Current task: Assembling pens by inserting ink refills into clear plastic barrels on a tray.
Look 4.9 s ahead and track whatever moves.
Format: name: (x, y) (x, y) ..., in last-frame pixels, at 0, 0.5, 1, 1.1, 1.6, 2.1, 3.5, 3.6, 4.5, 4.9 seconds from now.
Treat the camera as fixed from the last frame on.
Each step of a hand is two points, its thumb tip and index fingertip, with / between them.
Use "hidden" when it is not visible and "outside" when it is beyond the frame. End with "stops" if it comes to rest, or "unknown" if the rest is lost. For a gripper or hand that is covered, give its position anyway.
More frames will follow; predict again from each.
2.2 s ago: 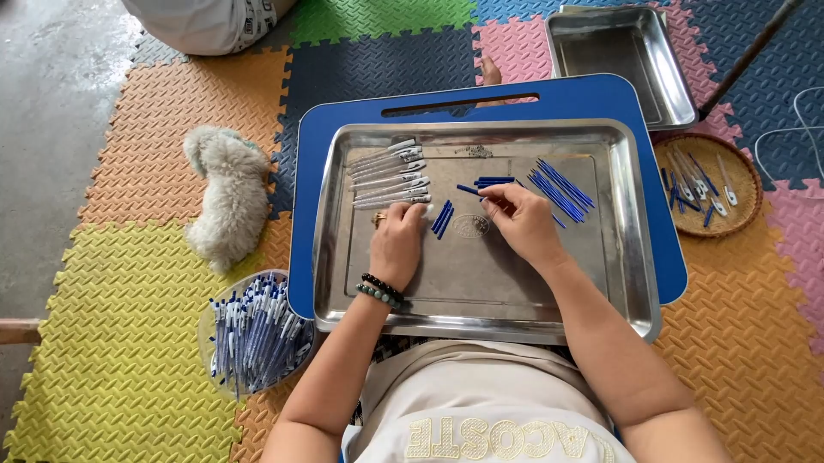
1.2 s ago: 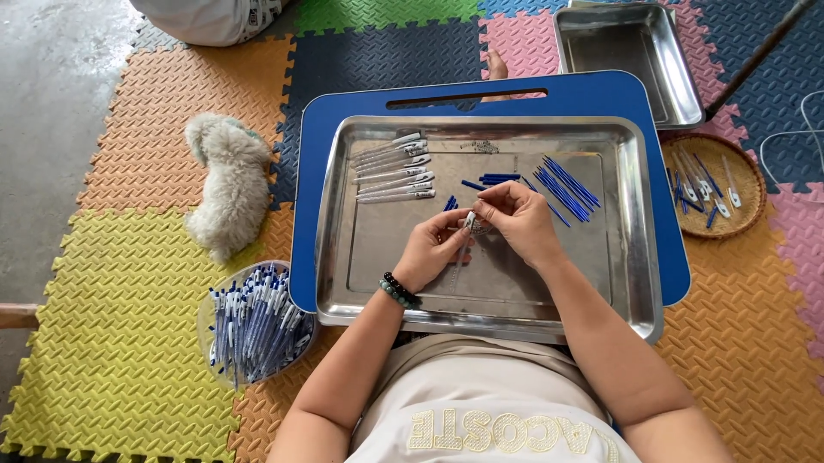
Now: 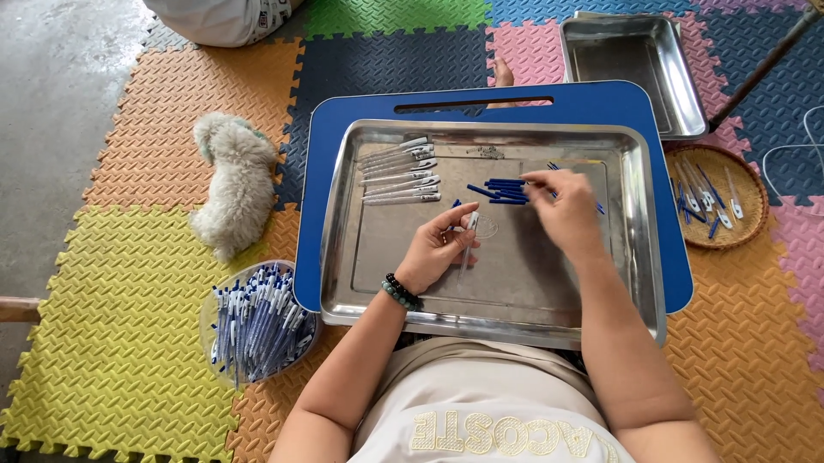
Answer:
thin blue ink refill: hidden (555, 208) (491, 207) (494, 209) (504, 201) (482, 221) hidden hidden hidden hidden
left hand: (473, 232)/(474, 206) (473, 233)/(473, 208) (473, 233)/(475, 209) (475, 236)/(479, 213) (479, 244)/(484, 221) (479, 243)/(483, 214) stops
right hand: (527, 191)/(521, 182) (561, 203)/(565, 200) (499, 199)/(494, 199) (502, 202)/(497, 201) (497, 207)/(493, 204) (489, 196)/(482, 167) (486, 196)/(491, 188) (484, 197)/(489, 189) (469, 211)/(472, 211) (468, 209)/(471, 210)

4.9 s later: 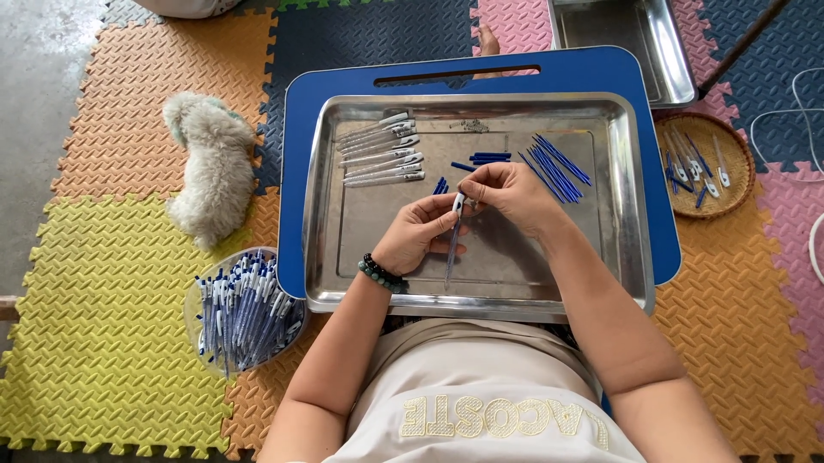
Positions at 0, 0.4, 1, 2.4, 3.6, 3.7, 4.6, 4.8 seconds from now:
clear pen barrel with white clip: (455, 234) (398, 206) (210, 298) hidden hidden hidden hidden hidden
clear pen barrel with white clip: (385, 180) (385, 180) (385, 180) (379, 173) (454, 219) (453, 219) stops
left hand: (457, 213)/(463, 195) (394, 186)/(390, 159) (228, 286)/(223, 279) (407, 181)/(410, 163) (464, 216)/(459, 181) (462, 215)/(458, 180) (459, 211)/(455, 178) (457, 209)/(452, 177)
right hand: (453, 187)/(457, 188) (493, 125)/(491, 124) (507, 137)/(516, 138) (479, 177)/(480, 170) (482, 180)/(477, 175) (519, 175)/(518, 167) (495, 174)/(488, 172) (498, 175)/(494, 173)

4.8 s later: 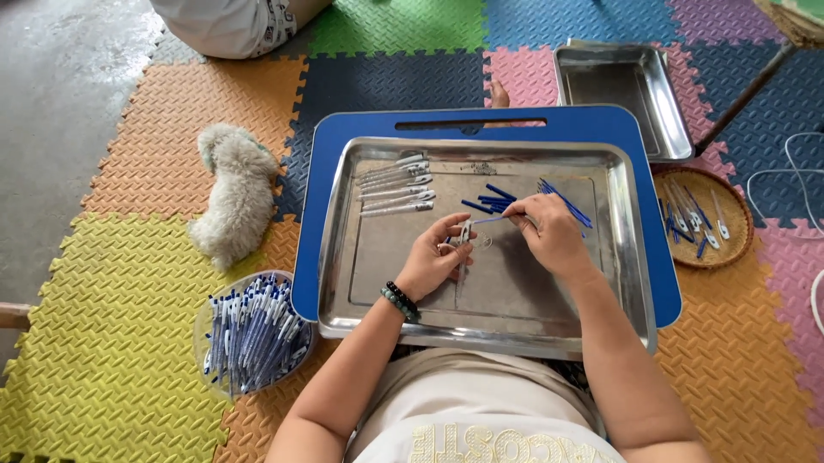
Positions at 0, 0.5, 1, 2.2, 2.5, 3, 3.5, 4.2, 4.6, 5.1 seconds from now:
clear pen barrel with white clip: (462, 253) (462, 259) (467, 262) (440, 241) (460, 260) stops
thin blue ink refill: (496, 217) (499, 222) (481, 235) hidden hidden hidden hidden hidden hidden hidden
short blue pen plunger: hidden hidden hidden (455, 226) (481, 205) (482, 207) (485, 208) (487, 209) (488, 214) (481, 218)
left hand: (471, 245)/(467, 215) (476, 253)/(476, 223) (480, 257)/(479, 227) (439, 229)/(433, 196) (467, 252)/(463, 213) (469, 257)/(470, 221) (469, 257)/(472, 223) (469, 253)/(473, 222) stops
right hand: (510, 216)/(507, 214) (512, 217)/(506, 216) (482, 219)/(470, 215) (459, 231)/(462, 226) (481, 207)/(487, 185) (479, 206)/(491, 186) (483, 207)/(495, 188) (491, 202)/(499, 188) (492, 200)/(498, 192) (485, 206)/(485, 198)

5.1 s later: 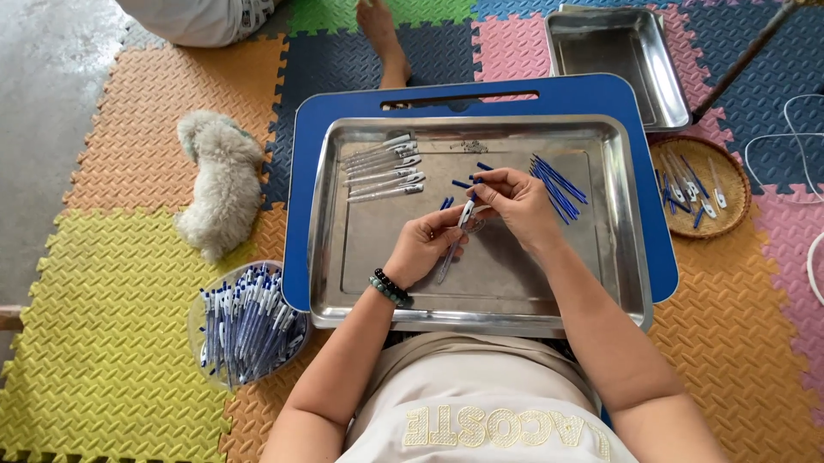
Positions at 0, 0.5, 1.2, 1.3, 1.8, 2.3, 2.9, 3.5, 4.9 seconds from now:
clear pen barrel with white clip: (455, 240) (454, 240) (453, 239) (454, 239) (407, 203) (198, 298) hidden hidden hidden
clear pen barrel with white clip: (385, 194) (385, 194) (385, 194) (385, 194) (385, 194) (385, 194) (385, 194) (385, 194) (433, 222)
left hand: (460, 232)/(465, 207) (457, 231)/(461, 208) (457, 230)/(461, 208) (458, 229)/(461, 208) (406, 194)/(395, 161) (201, 304)/(200, 289) (227, 250)/(219, 232) (434, 340)/(432, 334) (446, 212)/(442, 194)
right hand: (474, 185)/(474, 177) (473, 192)/(469, 193) (470, 191)/(470, 194) (470, 193)/(469, 193) (505, 164)/(505, 162) (478, 139)/(471, 137) (478, 164)/(482, 163) (490, 154)/(494, 158) (460, 183)/(457, 179)

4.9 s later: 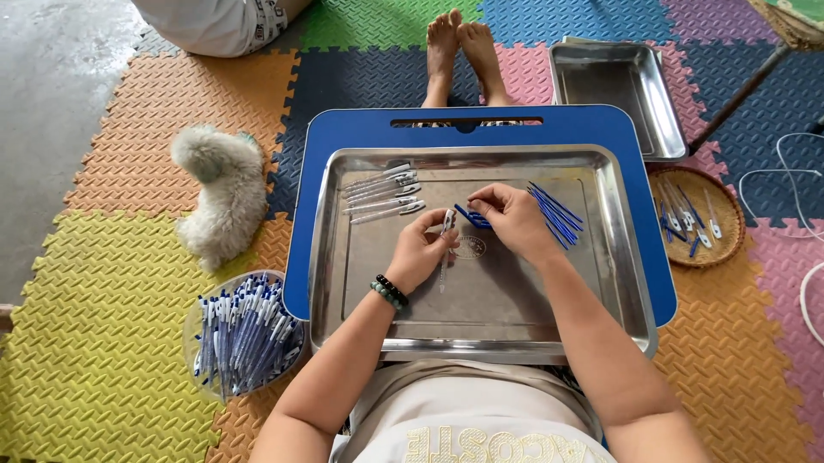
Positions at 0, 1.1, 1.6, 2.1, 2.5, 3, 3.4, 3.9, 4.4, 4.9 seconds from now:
clear pen barrel with white clip: (445, 240) (445, 246) (454, 257) (452, 254) (444, 254) (456, 261) (458, 269) (443, 248) (443, 256) (462, 269)
thin blue ink refill: hidden hidden hidden hidden (541, 208) (486, 209) (485, 209) hidden hidden hidden
left hand: (457, 231)/(453, 213) (453, 230)/(450, 211) (469, 243)/(464, 223) (466, 239)/(463, 213) (455, 235)/(450, 206) (462, 244)/(464, 215) (466, 253)/(472, 225) (444, 229)/(440, 196) (449, 239)/(449, 211) (470, 256)/(472, 231)
right hand: (472, 203)/(470, 199) (460, 226)/(462, 224) (471, 207)/(478, 200) (473, 217)/(473, 217) (543, 213)/(546, 208) (492, 203)/(493, 202) (480, 215)/(475, 216) (472, 223)/(477, 217) (479, 208)/(475, 208) (481, 201)/(481, 201)

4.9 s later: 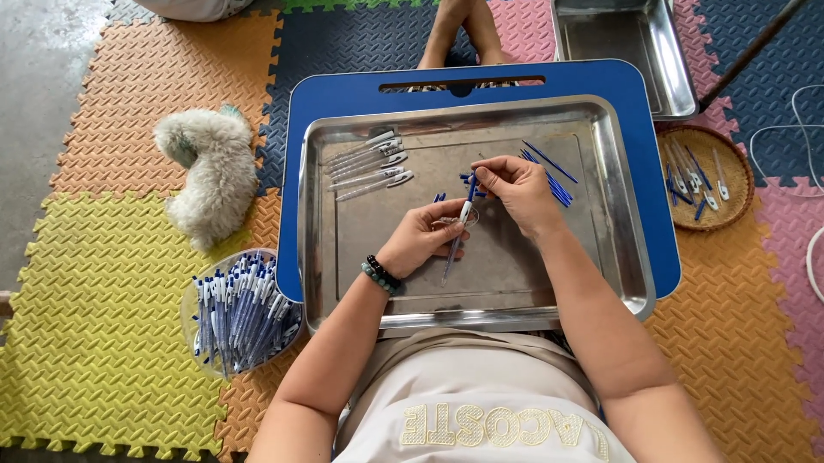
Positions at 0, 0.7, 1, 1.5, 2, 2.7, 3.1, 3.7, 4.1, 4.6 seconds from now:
clear pen barrel with white clip: (456, 240) (451, 237) (450, 238) (449, 238) (337, 202) (199, 308) hidden hidden hidden hidden
clear pen barrel with white clip: (375, 188) (375, 188) (375, 188) (375, 188) (375, 188) (375, 188) (375, 188) (438, 199) (448, 219) (445, 218)
left hand: (465, 226)/(467, 199) (458, 216)/(461, 196) (455, 212)/(461, 197) (455, 213)/(459, 198) (343, 187)/(335, 161) (219, 291)/(216, 280) (338, 181)/(340, 180) (435, 216)/(438, 182) (451, 232)/(454, 201) (448, 232)/(452, 201)
right hand: (475, 167)/(475, 167) (464, 185)/(466, 185) (462, 187)/(465, 187) (463, 187)/(464, 188) (467, 185)/(470, 181) (467, 195)/(470, 188) (468, 195)/(470, 190) (467, 158)/(468, 153) (458, 168)/(462, 164) (460, 179)/(458, 179)

